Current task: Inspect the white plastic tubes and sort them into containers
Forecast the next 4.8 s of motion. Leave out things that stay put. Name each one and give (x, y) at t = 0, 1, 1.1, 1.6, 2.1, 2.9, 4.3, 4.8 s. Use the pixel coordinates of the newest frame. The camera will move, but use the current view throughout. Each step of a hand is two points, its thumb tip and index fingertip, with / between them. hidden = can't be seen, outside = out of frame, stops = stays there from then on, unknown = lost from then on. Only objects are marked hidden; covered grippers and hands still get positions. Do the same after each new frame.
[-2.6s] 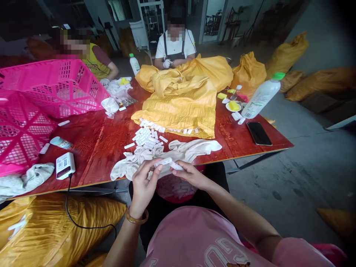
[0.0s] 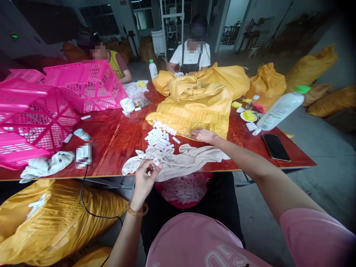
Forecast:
white plastic tube: hidden (191, 158) (187, 167) (183, 175) (178, 169) (185, 177) hidden hidden
white plastic insert: (156, 162) (166, 164) (169, 164) hidden hidden hidden hidden hidden
white plastic tube: hidden hidden hidden hidden hidden hidden (196, 146) (195, 165)
white plastic insert: hidden hidden hidden hidden hidden hidden (168, 157) (183, 163)
left hand: (161, 166)/(158, 167) (165, 165)/(165, 161) (169, 166)/(167, 161) (174, 175)/(176, 165) (176, 165)/(174, 178) (167, 151)/(169, 150) (172, 157)/(169, 156) (181, 165)/(181, 160)
right hand: (194, 135)/(193, 136) (191, 163)/(188, 160) (186, 173)/(184, 170) (183, 181)/(180, 179) (185, 174)/(178, 166) (191, 184)/(186, 177) (195, 150)/(195, 147) (191, 170)/(188, 169)

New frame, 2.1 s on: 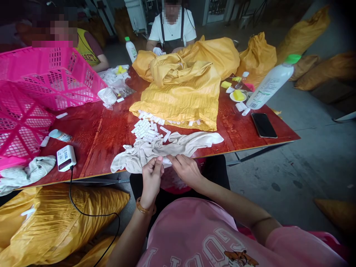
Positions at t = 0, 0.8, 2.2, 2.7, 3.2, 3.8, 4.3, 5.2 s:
white plastic tube: (166, 161) (176, 167) hidden hidden hidden hidden hidden hidden
white plastic tube: hidden hidden (185, 135) (182, 155) (174, 164) (173, 170) (174, 171) hidden
white plastic insert: hidden hidden (155, 150) (169, 154) hidden hidden hidden hidden
left hand: (162, 158)/(162, 171) (154, 143)/(157, 142) (158, 149)/(156, 149) (167, 157)/(167, 152) (164, 162)/(165, 159) (165, 169)/(165, 179) (164, 171)/(172, 184) (143, 144)/(141, 141)
right hand: (174, 164)/(167, 157) (182, 172)/(178, 166) (184, 139)/(184, 135) (179, 161)/(176, 159) (173, 171)/(171, 173) (172, 178)/(171, 178) (172, 177)/(171, 177) (165, 126)/(166, 126)

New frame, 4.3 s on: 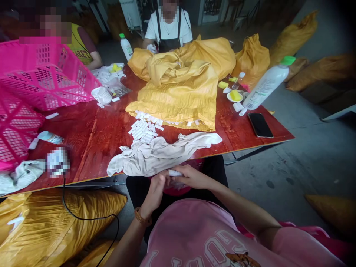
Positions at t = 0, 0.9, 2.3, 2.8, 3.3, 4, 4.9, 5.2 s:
white plastic tube: hidden hidden (176, 167) (173, 175) (174, 174) (174, 185) (171, 178) (173, 177)
white plastic insert: hidden (138, 144) (165, 169) hidden hidden hidden (157, 174) (154, 171)
left hand: (165, 174)/(172, 186) (141, 145)/(140, 142) (167, 174)/(169, 166) (163, 171)/(162, 176) (166, 173)/(165, 184) (166, 187)/(167, 187) (159, 180)/(163, 179) (150, 178)/(155, 177)
right hand: (172, 179)/(171, 179) (164, 127)/(164, 126) (173, 174)/(173, 173) (170, 182)/(167, 181) (172, 181)/(169, 181) (171, 183)/(173, 190) (171, 184)/(170, 186) (173, 184)/(170, 185)

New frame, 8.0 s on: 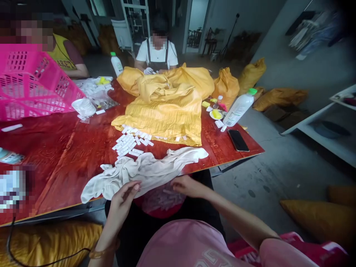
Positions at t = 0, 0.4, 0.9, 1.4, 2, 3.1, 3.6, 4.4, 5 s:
white plastic tube: hidden hidden (186, 142) (167, 185) (161, 193) hidden hidden hidden hidden
white plastic insert: hidden hidden (134, 151) (153, 189) hidden hidden hidden hidden hidden
white plastic tube: hidden hidden hidden hidden hidden hidden (191, 150) (164, 190) (165, 194)
white plastic insert: hidden hidden hidden hidden hidden (134, 165) (146, 179) hidden hidden
left hand: (140, 184)/(141, 181) (136, 169)/(138, 166) (137, 154)/(137, 153) (156, 191)/(158, 183) (152, 192)/(153, 201) (139, 168)/(136, 165) (146, 180)/(145, 173) (154, 190)/(155, 179) (155, 194)/(154, 207)
right hand: (176, 185)/(171, 184) (178, 135)/(172, 134) (186, 140)/(186, 139) (165, 193)/(162, 191) (159, 197)/(156, 193) (184, 137)/(186, 138) (194, 143)/(189, 145) (162, 199)/(160, 198) (164, 202)/(160, 201)

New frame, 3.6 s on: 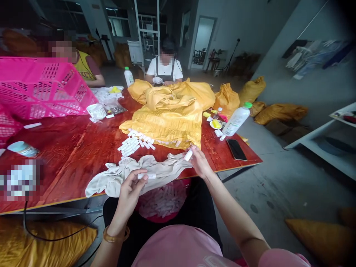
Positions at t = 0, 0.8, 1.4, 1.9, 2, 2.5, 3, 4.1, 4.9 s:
white plastic tube: (189, 154) (162, 188) (163, 191) (160, 191) (161, 195) (165, 202) (167, 195) hidden hidden
white plastic tube: hidden hidden hidden hidden hidden hidden hidden (168, 180) (160, 184)
left hand: (147, 177)/(146, 172) (153, 187)/(155, 177) (154, 190)/(152, 203) (156, 196)/(158, 196) (156, 198)/(158, 196) (157, 198)/(159, 198) (142, 152)/(147, 149) (157, 179)/(157, 174) (155, 183)/(154, 191)
right hand: (192, 147)/(188, 149) (160, 195)/(158, 196) (162, 198)/(158, 198) (160, 197)/(156, 199) (161, 195)/(157, 200) (160, 192)/(162, 202) (173, 199)/(168, 193) (164, 185)/(163, 187) (166, 187)/(162, 181)

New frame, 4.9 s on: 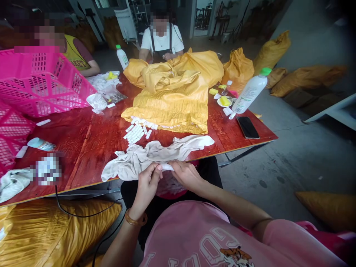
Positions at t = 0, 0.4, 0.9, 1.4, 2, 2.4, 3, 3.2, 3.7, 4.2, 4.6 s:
white plastic tube: (167, 168) (170, 172) (175, 185) (173, 184) (177, 176) hidden hidden hidden hidden hidden hidden
white plastic tube: hidden hidden hidden hidden hidden hidden hidden hidden (179, 130) (169, 166) (169, 171)
white plastic insert: hidden hidden hidden hidden hidden hidden (148, 158) (147, 157) (146, 160) (158, 167) hidden
left hand: (161, 167)/(162, 175) (163, 171)/(165, 180) (170, 182)/(171, 183) (170, 183)/(170, 184) (164, 162)/(165, 159) (154, 133)/(153, 135) (152, 159)/(150, 155) (145, 154)/(143, 154) (150, 162)/(145, 155) (163, 168)/(166, 164) (158, 171)/(159, 172)
right hand: (173, 170)/(168, 165) (174, 175)/(168, 173) (172, 179)/(176, 183) (171, 181)/(174, 184) (180, 182)/(177, 181) (196, 127)/(192, 121) (193, 122)/(189, 123) (190, 122)/(187, 119) (183, 133)/(180, 129) (172, 169)/(169, 168) (167, 178)/(165, 177)

